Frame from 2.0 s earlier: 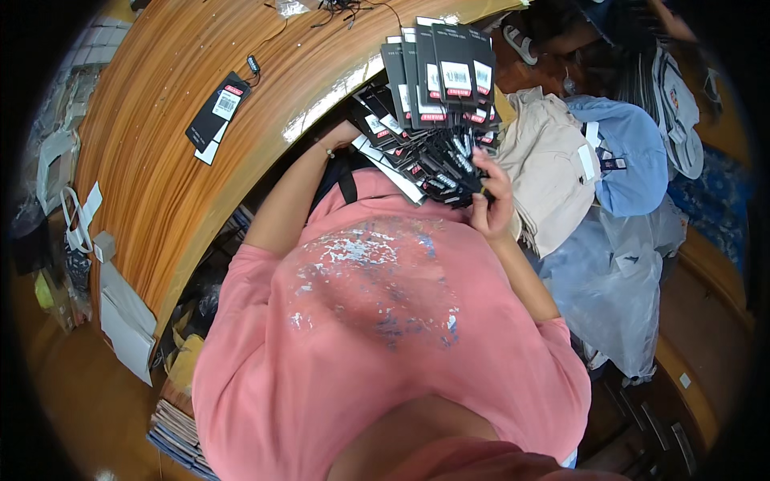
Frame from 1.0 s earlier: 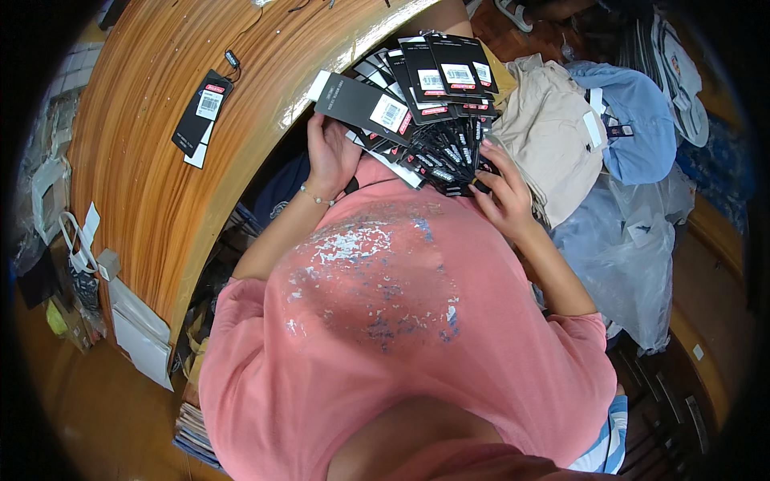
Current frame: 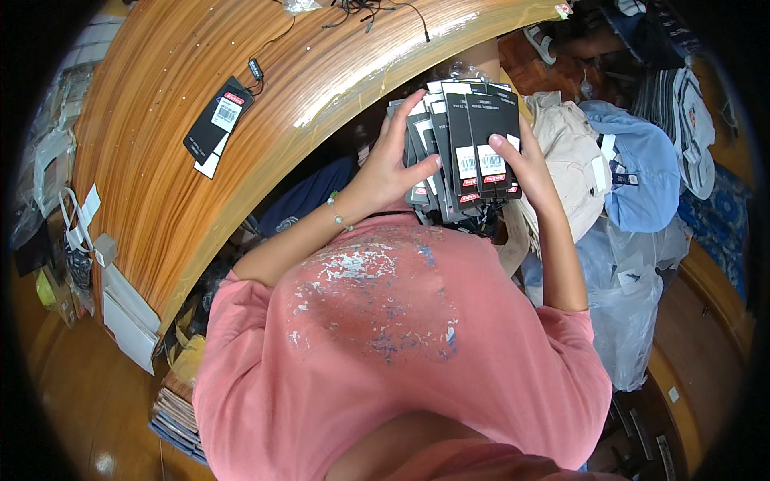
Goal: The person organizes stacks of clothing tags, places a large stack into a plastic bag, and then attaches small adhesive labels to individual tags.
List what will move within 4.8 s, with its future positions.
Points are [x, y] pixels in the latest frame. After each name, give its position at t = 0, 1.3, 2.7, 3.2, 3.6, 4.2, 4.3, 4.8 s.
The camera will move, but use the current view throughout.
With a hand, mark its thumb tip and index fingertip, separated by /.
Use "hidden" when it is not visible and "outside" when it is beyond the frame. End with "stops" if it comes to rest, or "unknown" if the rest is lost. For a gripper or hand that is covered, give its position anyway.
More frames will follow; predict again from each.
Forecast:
stack of black clothing tags: [462, 150] [467, 168] [473, 172] [471, 172] [473, 170] [467, 170] stops
clear plastic bag: [463, 72] [468, 85] [466, 90] [465, 90] [475, 86] [499, 96] [503, 96] hidden
left hand: [436, 157]/[420, 93] [446, 143]/[443, 110] [431, 151]/[418, 145] [400, 135]/[419, 117] [421, 121]/[447, 105] [492, 94]/[507, 89] [493, 98]/[500, 97] [509, 92]/[517, 85]
right hand: [490, 134]/[497, 109] [509, 171]/[501, 133] [514, 175]/[510, 139] [514, 177]/[509, 141] [517, 176]/[508, 142] [504, 167]/[505, 136] stops

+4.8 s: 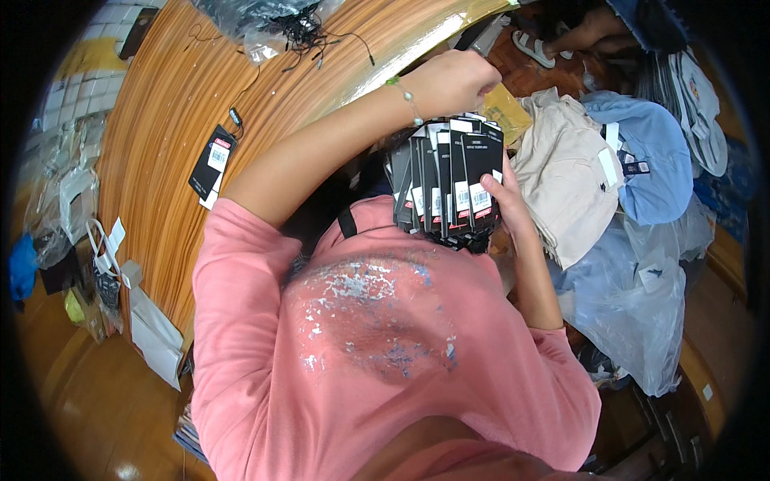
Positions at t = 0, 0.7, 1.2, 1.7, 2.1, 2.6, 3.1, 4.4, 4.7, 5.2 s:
stack of black clothing tags: [448, 180] [446, 182] [446, 176] [451, 179] [457, 180] [460, 178] [464, 182] [438, 187] [448, 185] [446, 191]
clear plastic bag: hidden hidden [443, 99] [439, 102] [426, 113] [414, 111] [424, 111] [442, 98] [454, 106] [494, 81]
left hand: [476, 95]/[484, 87] [493, 111]/[504, 112] [398, 144]/[392, 117] [371, 158]/[374, 160] [390, 174]/[388, 173] [414, 185]/[414, 176] [468, 201]/[475, 186] [530, 192]/[508, 180] [418, 171]/[436, 136] [470, 122]/[515, 104]
right hand: [480, 176]/[487, 140] [470, 174]/[477, 139] [474, 171]/[478, 139] [487, 169]/[484, 143] [498, 178]/[493, 143] [494, 182]/[489, 144] [495, 189]/[491, 150] [469, 197]/[481, 154] [472, 189]/[481, 152] [479, 184]/[481, 151]

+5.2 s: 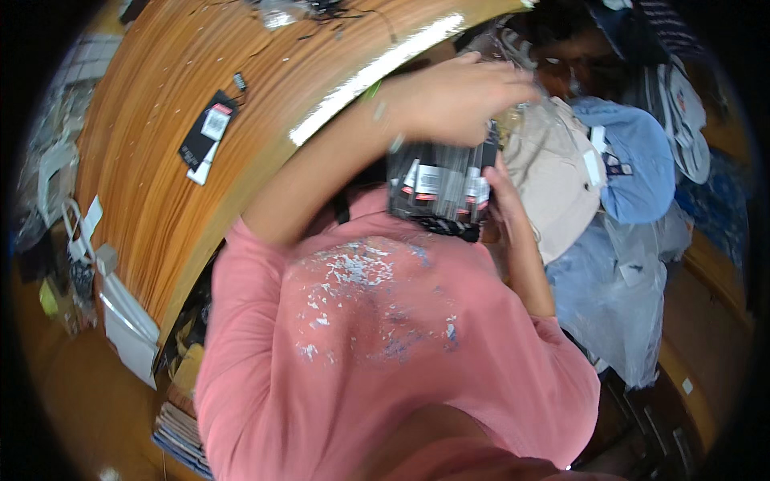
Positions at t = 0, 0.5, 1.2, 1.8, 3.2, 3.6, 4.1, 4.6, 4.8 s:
stack of black clothing tags: [442, 178] [453, 166] [446, 165] [441, 171] [445, 176] [445, 179] [439, 179] stops
clear plastic bag: [500, 72] [514, 113] [482, 112] [522, 78] [504, 54] [486, 61] [483, 70] [486, 76] [488, 73]
left hand: [476, 109]/[520, 95] [477, 161]/[488, 123] [461, 167]/[478, 125] [461, 171]/[479, 126] [436, 84]/[453, 75] [508, 176]/[516, 119] [494, 169]/[507, 135] [492, 170]/[496, 157] [483, 164]/[485, 143]
right hand: [477, 171]/[476, 140] [470, 175]/[485, 125] [504, 112]/[507, 108] [526, 102]/[528, 96] [484, 90]/[518, 83] [480, 87]/[497, 71] stops

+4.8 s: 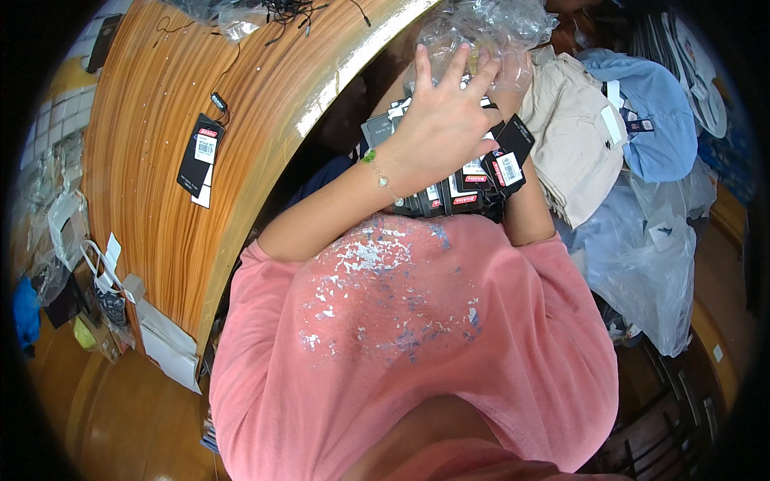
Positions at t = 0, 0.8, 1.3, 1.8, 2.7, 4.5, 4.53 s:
clear plastic bag: [487, 38] outside [526, 29] [532, 45] [535, 50] [92, 195] [92, 195]
left hand: [495, 140]/[494, 116] [377, 5]/outside [524, 149]/[528, 101] [501, 137]/[509, 111] [516, 138]/[524, 124] [179, 357]/[179, 360] [186, 364]/[188, 369]
right hand: [477, 51]/[493, 34] [458, 60]/[516, 24] [455, 55]/[497, 24] [458, 56]/[498, 28] [463, 51]/[498, 29] unknown

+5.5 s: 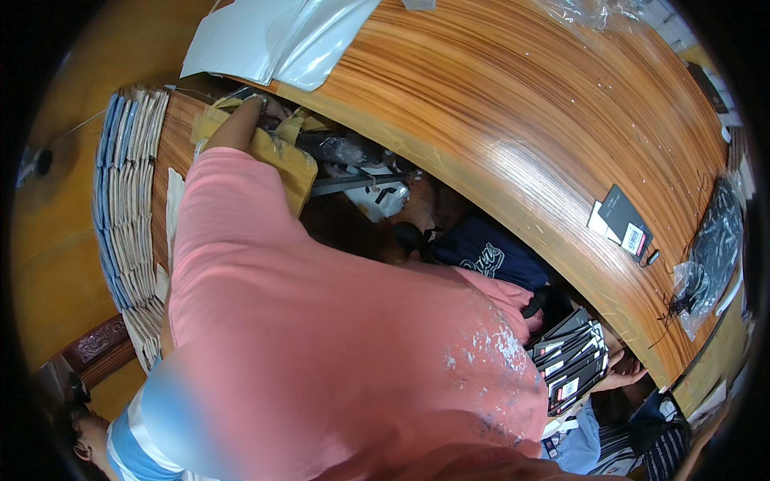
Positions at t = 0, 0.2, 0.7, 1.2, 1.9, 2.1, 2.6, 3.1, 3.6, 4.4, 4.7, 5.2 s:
stack of black clothing tags: hidden hidden hidden hidden hidden hidden [562, 354] [563, 364] [553, 360] [558, 357] [553, 363] [546, 361]
clear plastic bag: hidden hidden [276, 110] [224, 88] [247, 25] [327, 45] [648, 382] [644, 409] [632, 407] [632, 387] [630, 385] [620, 355]
left hand: [282, 105]/[272, 105] [284, 103]/[275, 102] [268, 100]/[261, 96] [192, 62]/[201, 56] outside outside [674, 375]/[690, 368] [616, 379]/[631, 375] [625, 371]/[633, 366] [615, 354]/[631, 351] [602, 345]/[624, 342] [525, 442]/[533, 421]

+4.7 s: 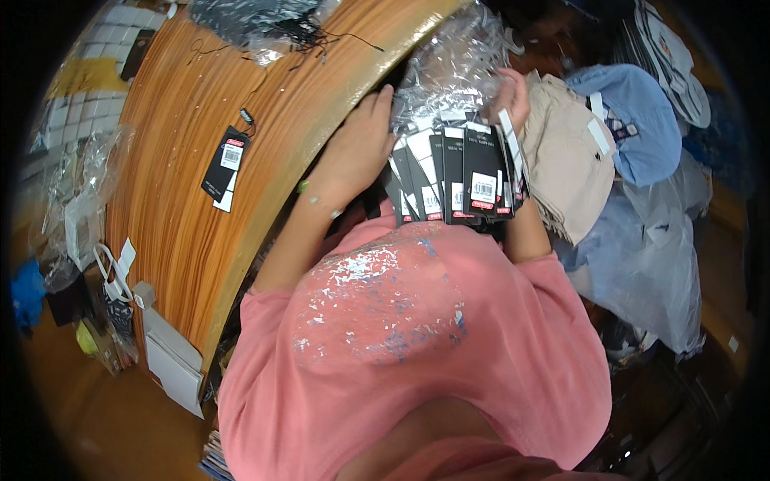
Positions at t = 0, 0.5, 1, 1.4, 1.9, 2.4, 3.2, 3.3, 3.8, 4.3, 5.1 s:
stack of black clothing tags: [457, 171] [459, 176] [443, 174] [437, 151] [436, 159] [430, 159] [454, 166] [449, 167] [454, 173] [442, 167] [442, 159]
clear plastic bag: [451, 70] [437, 79] [423, 84] [426, 76] [430, 73] [510, 58] [545, 99] stops
left hand: [395, 131]/[391, 94] [562, 219]/[543, 197] [522, 178]/[521, 165] [514, 175]/[512, 164] [493, 206]/[502, 171] [472, 220]/[487, 165] [436, 149]/[416, 128] [431, 141]/[416, 127] [435, 152]/[416, 130] [381, 145]/[380, 134] [438, 166]/[379, 112]
right hand: [505, 79]/[496, 76] [491, 77]/[491, 68] [471, 66]/[472, 60] [475, 64]/[472, 62] [477, 70]/[476, 60] [482, 110]/[470, 107] [505, 127]/[487, 125] [503, 124]/[485, 127] [508, 136]/[487, 135] [500, 125]/[489, 121] [496, 128]/[489, 113]

